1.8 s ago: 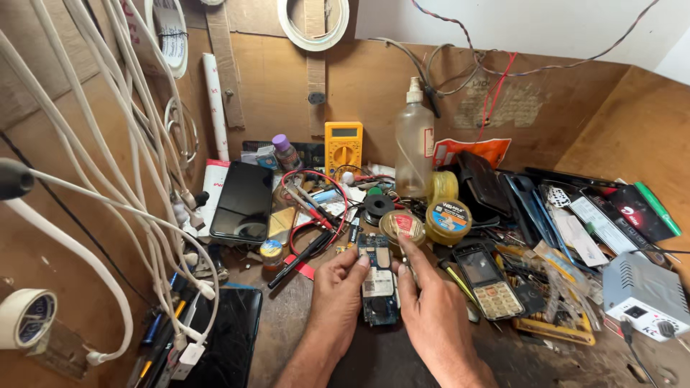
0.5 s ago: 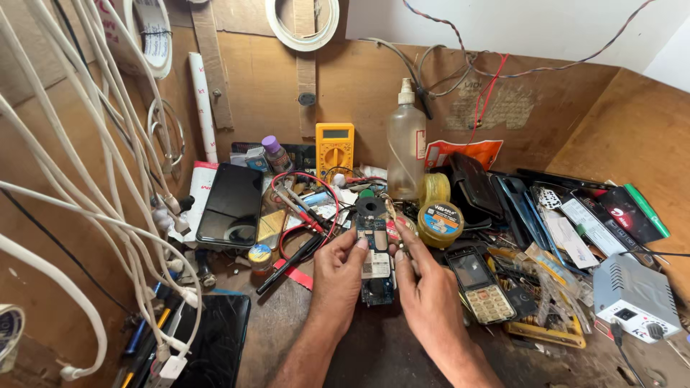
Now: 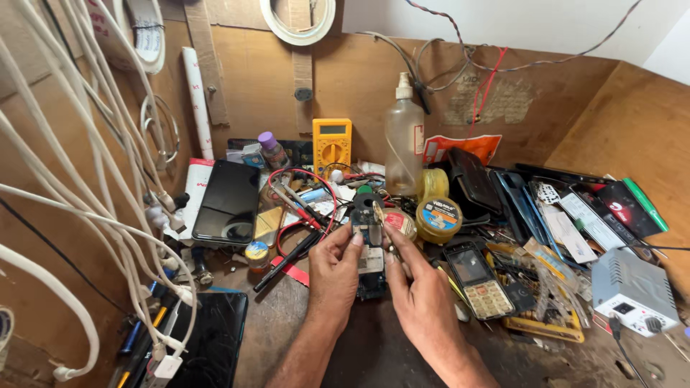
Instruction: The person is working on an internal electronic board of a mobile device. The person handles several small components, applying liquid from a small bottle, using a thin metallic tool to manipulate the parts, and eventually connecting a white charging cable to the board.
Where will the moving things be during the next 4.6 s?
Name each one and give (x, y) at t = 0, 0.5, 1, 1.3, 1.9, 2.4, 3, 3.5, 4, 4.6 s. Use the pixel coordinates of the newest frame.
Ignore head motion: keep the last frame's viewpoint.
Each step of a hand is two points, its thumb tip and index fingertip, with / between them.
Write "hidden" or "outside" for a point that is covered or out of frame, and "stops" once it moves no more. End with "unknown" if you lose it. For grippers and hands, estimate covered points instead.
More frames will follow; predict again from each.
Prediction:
small worn cleaning brush: (389, 246) (394, 247) (382, 247) (381, 247) (390, 249) (393, 249) (398, 249) (401, 250) (409, 248) (424, 257)
left hand: (363, 236)/(374, 222) (363, 237)/(373, 226) (366, 238)/(379, 230) (365, 239)/(376, 229) (368, 241)/(379, 234) (370, 241)/(381, 233) (365, 239)/(380, 228) (362, 240)/(379, 235) (358, 236)/(374, 229) (358, 231)/(371, 223)
right hand: (391, 257)/(391, 223) (395, 259)/(398, 222) (384, 269)/(383, 224) (384, 263)/(383, 227) (394, 264)/(394, 224) (396, 260)/(395, 226) (402, 265)/(402, 228) (401, 264)/(402, 227) (405, 264)/(408, 227) (395, 272)/(404, 269)

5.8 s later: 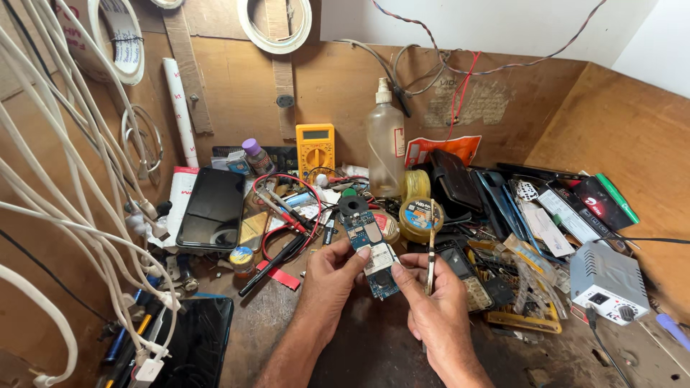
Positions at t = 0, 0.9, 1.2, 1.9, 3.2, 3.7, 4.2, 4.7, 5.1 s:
blue phone circuit board: (374, 255) (377, 271) (377, 275) (372, 272) (388, 267) (386, 274) (385, 275) (387, 281) (389, 282)
small worn cleaning brush: (431, 259) (390, 281) (390, 289) (394, 289) (427, 269) (428, 276) (401, 264) (396, 266) (419, 261)
left hand: (369, 251)/(377, 247) (369, 262)/(377, 253) (370, 263)/(378, 254) (368, 265)/(377, 255) (368, 247)/(385, 243) (368, 251)/(390, 249) (376, 257)/(391, 256) (382, 265)/(393, 260) (384, 266)/(395, 259)
right hand: (398, 270)/(401, 266) (411, 288)/(386, 245) (409, 290)/(384, 254) (409, 292)/(386, 256) (410, 280)/(412, 270) (406, 288)/(411, 274) (396, 268)/(400, 257) (394, 271)/(399, 263) (408, 261)/(411, 254)

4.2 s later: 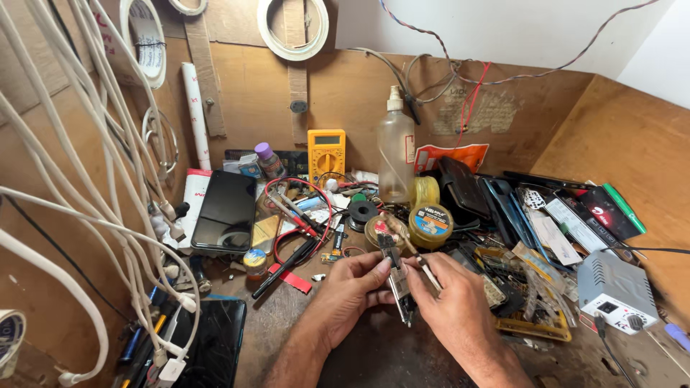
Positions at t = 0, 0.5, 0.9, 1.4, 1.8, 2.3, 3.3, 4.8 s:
blue phone circuit board: (397, 279) (399, 284) (401, 286) (361, 270) (353, 279) (370, 279) (378, 285) (378, 284)
small worn cleaning brush: (425, 266) (419, 268) (439, 264) (430, 295) (415, 320) stops
small flat blade with blue and white wrap: hidden hidden hidden (410, 285) (410, 285) (415, 279) (408, 263) (398, 280)
left hand: (388, 261)/(402, 260) (394, 269)/(404, 264) (396, 269)/(406, 263) (344, 235)/(372, 240) (336, 242)/(354, 248) (362, 263)/(365, 252) (375, 267)/(376, 252) (373, 267)/(376, 251)
right hand: (409, 272)/(412, 261) (407, 275)/(411, 267) (420, 265)/(422, 259) (428, 303)/(432, 290) (409, 297)/(422, 280) (419, 281)/(421, 276) (397, 259)/(401, 241) (397, 285)/(394, 270)

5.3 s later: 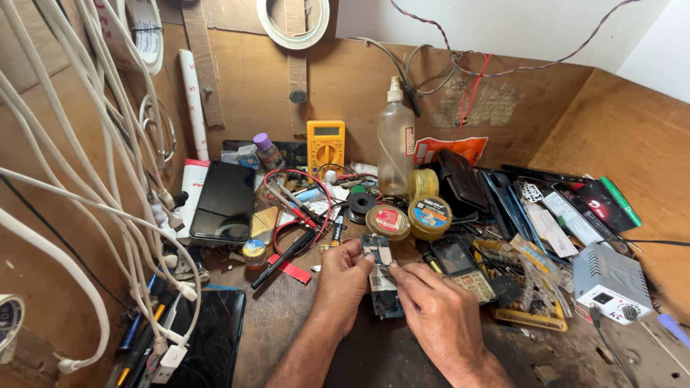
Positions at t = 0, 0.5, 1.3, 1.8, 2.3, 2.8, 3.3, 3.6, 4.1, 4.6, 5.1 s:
blue phone circuit board: (382, 276) (379, 269) (380, 263) (392, 253) (389, 258) (381, 255) (385, 253) (386, 253) stops
small flat blade with blue and white wrap: (392, 272) (428, 266) hidden hidden hidden (445, 276) (445, 276) (445, 276) (445, 276) hidden hidden
yellow precision screwdriver with black cap: (440, 270) (440, 270) (440, 270) (440, 270) (440, 270) (440, 270) (438, 266) (439, 268) (465, 240) (439, 258) (428, 273)
left hand: (376, 254)/(383, 249) (369, 250)/(380, 238) (364, 245)/(367, 231) (369, 229)/(375, 223) (369, 233)/(374, 222) (364, 230)/(367, 220) (370, 237)/(365, 211) (368, 235)/(365, 215) (369, 236)/(370, 218) (379, 243)/(379, 224) (383, 247)/(383, 227)
right hand: (399, 285)/(392, 266) (423, 265)/(428, 249) (378, 301)/(395, 263) (406, 287)/(419, 252) (412, 280)/(426, 252) (413, 308)/(413, 294) (441, 276)/(449, 264) (436, 272)/(446, 260) (467, 239)/(475, 228) (415, 254)/(417, 248) (406, 262)/(413, 258)

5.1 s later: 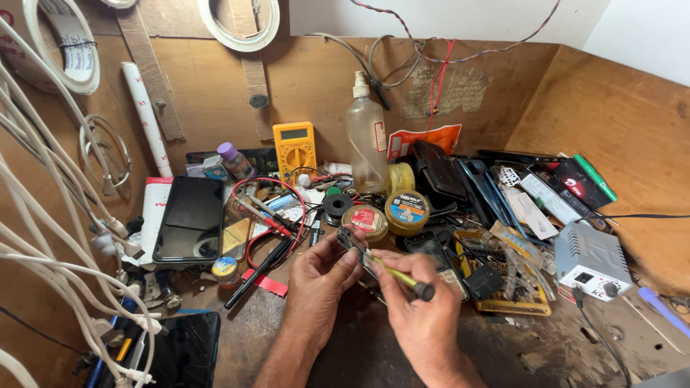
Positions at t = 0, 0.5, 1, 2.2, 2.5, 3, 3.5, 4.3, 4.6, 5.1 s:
blue phone circuit board: (364, 259) (364, 255) (366, 257) (359, 250) (357, 251) (360, 250) (359, 250) (326, 240) (328, 242) (342, 265)
yellow precision screwdriver with black cap: (401, 277) (408, 279) (409, 283) (401, 287) (397, 292) (411, 280) (399, 285) (382, 271) (374, 288) (374, 288)
left hand: (355, 252)/(355, 231) (354, 249)/(358, 233) (357, 253)/(360, 233) (356, 252)/(352, 227) (353, 251)/(350, 227) (357, 253)/(356, 229) (359, 254)/(354, 231) (304, 226)/(310, 216) (291, 226)/(304, 219) (324, 242)/(335, 236)
right hand: (378, 268)/(385, 263) (382, 268)/(391, 266) (386, 269)/(394, 271) (377, 270)/(389, 274) (373, 274)/(382, 271) (385, 268)/(397, 273) (375, 267)/(384, 266) (391, 282)/(401, 276) (392, 280)/(405, 271) (398, 280)/(413, 273)

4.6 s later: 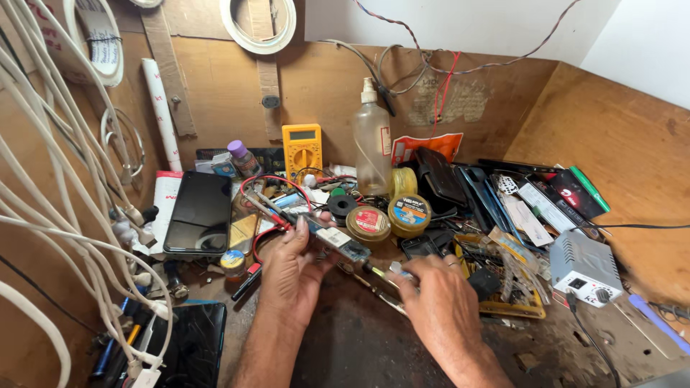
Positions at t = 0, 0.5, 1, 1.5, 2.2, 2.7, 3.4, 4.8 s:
blue phone circuit board: (335, 239) (347, 262) (352, 268) (355, 269) (353, 272) (353, 274) (358, 272) (360, 271)
small flat blade with blue and white wrap: (400, 271) (406, 273) (383, 247) (371, 248) (368, 251) (361, 251) (375, 243) (384, 231)
left hand: (301, 223)/(313, 216) (331, 239)/(341, 235) (338, 246)/(348, 239) (338, 248)/(347, 240) (339, 249)/(348, 242) (342, 249)/(351, 243) (345, 249)/(356, 240) (345, 248)/(357, 242)
right hand: (395, 278)/(408, 270) (401, 279)/(415, 273) (381, 249)/(379, 238) (367, 254)/(372, 238) (369, 255)/(366, 244) (367, 257)/(361, 245) (369, 246)/(372, 229) (384, 237)/(380, 225)

